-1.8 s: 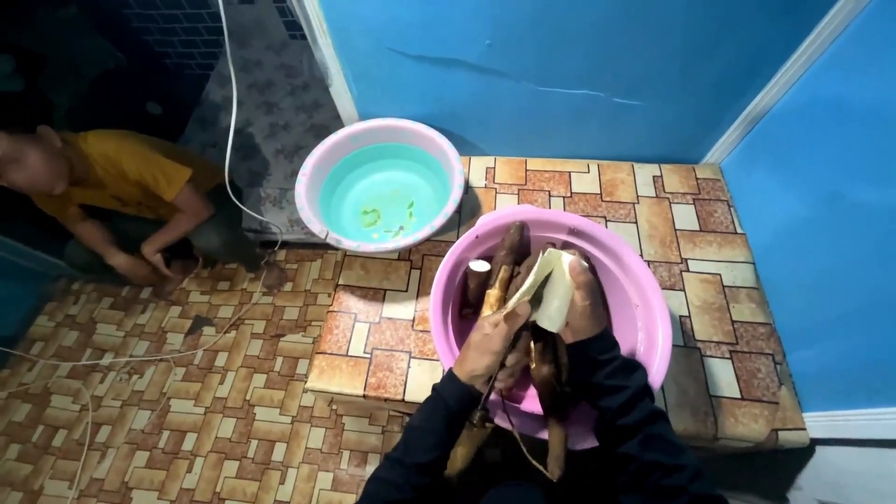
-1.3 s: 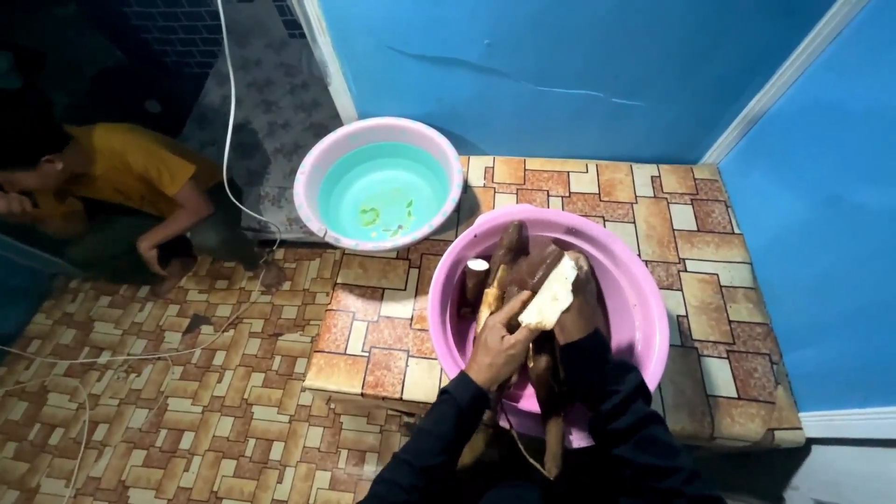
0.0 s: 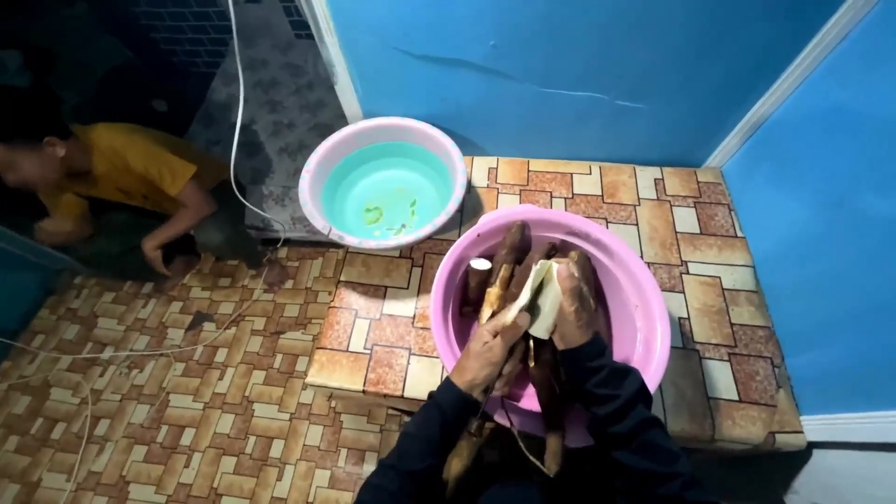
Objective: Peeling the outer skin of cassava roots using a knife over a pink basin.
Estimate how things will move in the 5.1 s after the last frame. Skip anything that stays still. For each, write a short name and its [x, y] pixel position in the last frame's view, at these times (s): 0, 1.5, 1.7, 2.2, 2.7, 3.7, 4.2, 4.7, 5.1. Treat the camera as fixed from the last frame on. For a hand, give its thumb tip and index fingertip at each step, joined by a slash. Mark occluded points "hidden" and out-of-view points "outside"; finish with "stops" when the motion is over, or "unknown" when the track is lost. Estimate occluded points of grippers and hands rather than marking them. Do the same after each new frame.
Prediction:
large knife with wooden handle: [489, 386] [483, 373] [488, 376] [487, 374] [479, 356] [491, 365] stops
short white cassava piece: [546, 300] [552, 281] [549, 284] [547, 277] [538, 257] [555, 264] [553, 265] [552, 261] [552, 271]
white sheet of cassava peel: [529, 290] [502, 269] [506, 273] [510, 252] [503, 228] [530, 241] [518, 247] [507, 249] [515, 254]
left hand: [518, 318]/[532, 309] [495, 275]/[494, 338] [493, 274]/[494, 338] [503, 277]/[507, 336] [510, 263]/[517, 256] [543, 269]/[542, 287] [539, 269]/[526, 308] [522, 262]/[517, 312] [533, 271]/[520, 320]
right hand: [567, 257]/[548, 260] [548, 258]/[548, 259] [545, 263]/[532, 266] [545, 249]/[540, 255] [549, 220]/[544, 228] [564, 229]/[571, 236] [554, 236]/[551, 243] [561, 227]/[556, 231] [561, 233]/[552, 237]

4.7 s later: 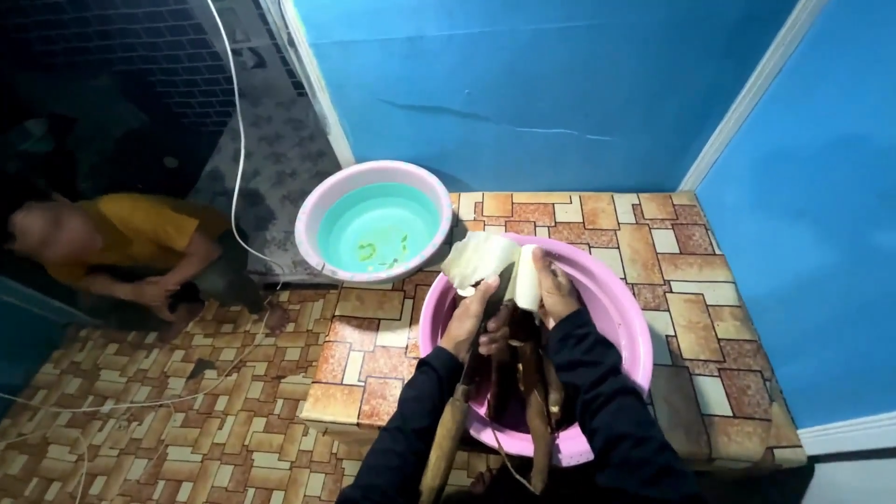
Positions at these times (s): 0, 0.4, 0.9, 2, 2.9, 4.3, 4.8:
large knife with wooden handle: [468, 372] [469, 374] [469, 370] [463, 377] [486, 403] [473, 388] [455, 379]
short white cassava piece: [528, 277] [523, 279] [529, 276] [539, 280] [542, 269] [512, 276] [490, 266]
white sheet of cassava peel: [479, 260] [486, 265] [480, 268] [476, 281] [472, 298] stops
left hand: [493, 272]/[490, 319] [504, 280]/[495, 327] [492, 274]/[483, 313] [475, 276]/[478, 327] [544, 316]/[523, 284] [522, 293]/[509, 262] [466, 281]/[481, 285]
right hand: [533, 244]/[531, 250] [530, 247]/[526, 255] [541, 243]/[534, 259] [536, 247]/[525, 270] [571, 240]/[529, 246] [497, 253]/[493, 269] [537, 238]/[509, 253]

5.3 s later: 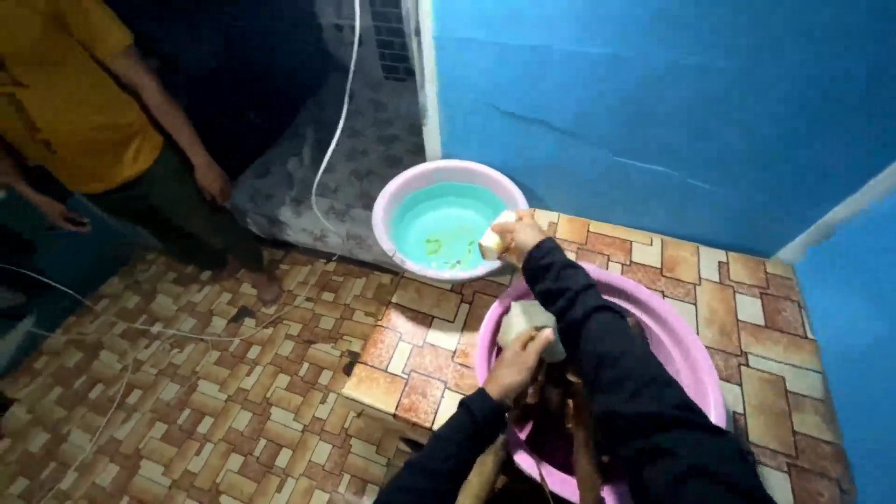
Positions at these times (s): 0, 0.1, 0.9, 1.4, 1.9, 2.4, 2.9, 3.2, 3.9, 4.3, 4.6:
short white cassava piece: [497, 235] [492, 234] [498, 255] stops
right hand: [490, 225]/[508, 209] [486, 224]/[507, 209] [492, 224]/[506, 217] [604, 240]/[605, 228] [628, 381]/[622, 361] [590, 395]/[588, 354] [590, 392]/[586, 361] [586, 395]/[583, 365] [634, 378]/[633, 347] [634, 363]/[642, 350] [631, 365]/[641, 347]

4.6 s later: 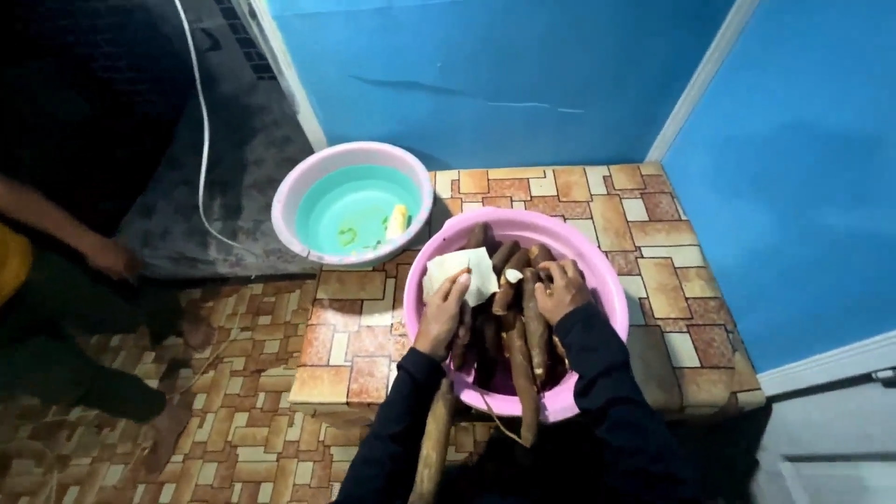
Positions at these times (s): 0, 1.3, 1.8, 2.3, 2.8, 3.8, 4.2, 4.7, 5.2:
large knife with wooden handle: [448, 368] [459, 349] [462, 353] [471, 357] [467, 370] [456, 368] [457, 386] [458, 361] [467, 345]
brown cassava root: [533, 314] [536, 310] [538, 315] [522, 306] [546, 279] [523, 273] [522, 274] [517, 278] [516, 278]
left hand: [463, 277]/[466, 274] [481, 258]/[490, 269] [481, 261]/[489, 267] [497, 268]/[498, 269] [501, 284]/[503, 281] [493, 306]/[501, 310] [489, 336]/[502, 317] [499, 339]/[500, 319] [507, 312]/[505, 302]
right hand: [537, 286]/[541, 268] [527, 293]/[538, 272] [533, 296]/[549, 276] [519, 316]/[527, 283] [547, 272]/[562, 260] [531, 287]/[546, 279] [533, 285]/[541, 282] [528, 286]/[533, 284] [533, 293]/[537, 288]

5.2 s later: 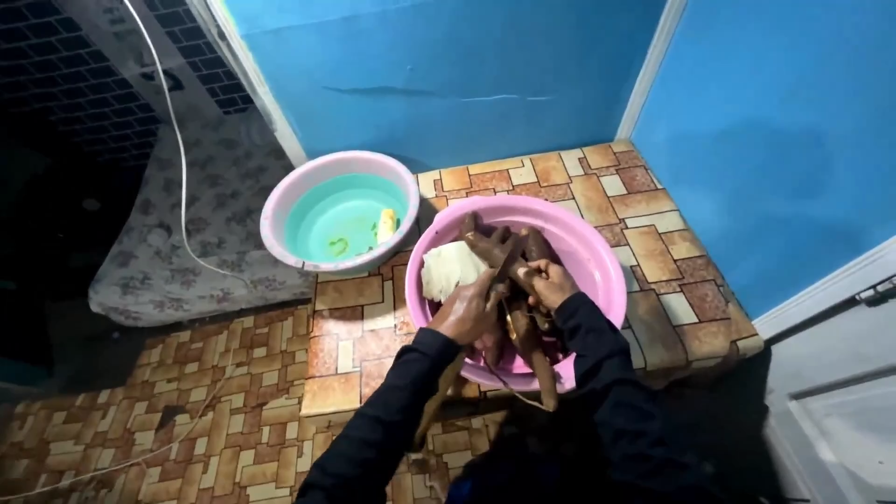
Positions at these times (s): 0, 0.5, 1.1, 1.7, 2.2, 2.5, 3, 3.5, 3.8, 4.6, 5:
large knife with wooden handle: [469, 329] [466, 328] [477, 295] [471, 310] [473, 302] [472, 294] [470, 298] [488, 279] [471, 303] [457, 293] [458, 278]
brown cassava root: [505, 262] [506, 260] [513, 259] [513, 252] [508, 254] [507, 250] [508, 250] [517, 261] [514, 257] [519, 268] [516, 278]
left hand: [502, 289]/[499, 281] [488, 311]/[486, 289] [500, 279]/[493, 265] [483, 303]/[482, 288] [485, 294]/[482, 270] [482, 290]/[482, 274] [476, 293]/[475, 278] [490, 284]/[489, 242] [481, 253]/[482, 237] [494, 281]/[481, 254] [472, 279]/[473, 246]
right hand: [525, 275]/[528, 271] [524, 272]/[527, 269] [523, 265]/[528, 267] [528, 266]/[536, 251] [522, 264]/[530, 282] [525, 259]/[527, 264] [521, 260]/[528, 256] [522, 264]/[523, 259] [517, 272]/[523, 268] [529, 264]/[528, 262] [520, 270]/[517, 275]

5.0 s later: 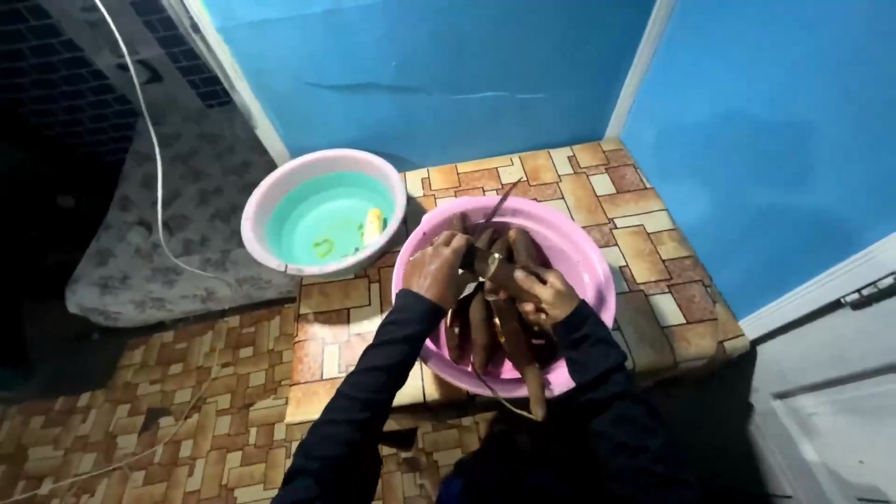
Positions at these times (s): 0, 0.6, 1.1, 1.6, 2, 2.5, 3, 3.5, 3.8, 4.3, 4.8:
large knife with wooden handle: [451, 277] [452, 285] [457, 286] [462, 339] [475, 329] [473, 330] [473, 332] [471, 333] stops
brown cassava root: [510, 277] [534, 258] [537, 253] [532, 253] [533, 259] [524, 266] [524, 266] [523, 267] [523, 268] [526, 271] [541, 252]
left hand: [465, 278]/[466, 245] [496, 276]/[471, 263] [475, 268]/[468, 256] [476, 289]/[478, 254] [489, 285]/[478, 256] [490, 284]/[478, 259] [488, 288]/[482, 265] [487, 288]/[478, 266] [487, 284]/[477, 262] [487, 283]/[484, 262] [474, 275]/[454, 252]
right hand: [514, 269]/[510, 274] [552, 244]/[527, 249] [530, 251]/[547, 224] [531, 253]/[553, 243] [524, 264]/[549, 251] [510, 274]/[526, 250] [508, 277]/[522, 253] [511, 276]/[527, 257] [514, 275]/[525, 257] [515, 269]/[526, 253] [543, 247]/[566, 246]

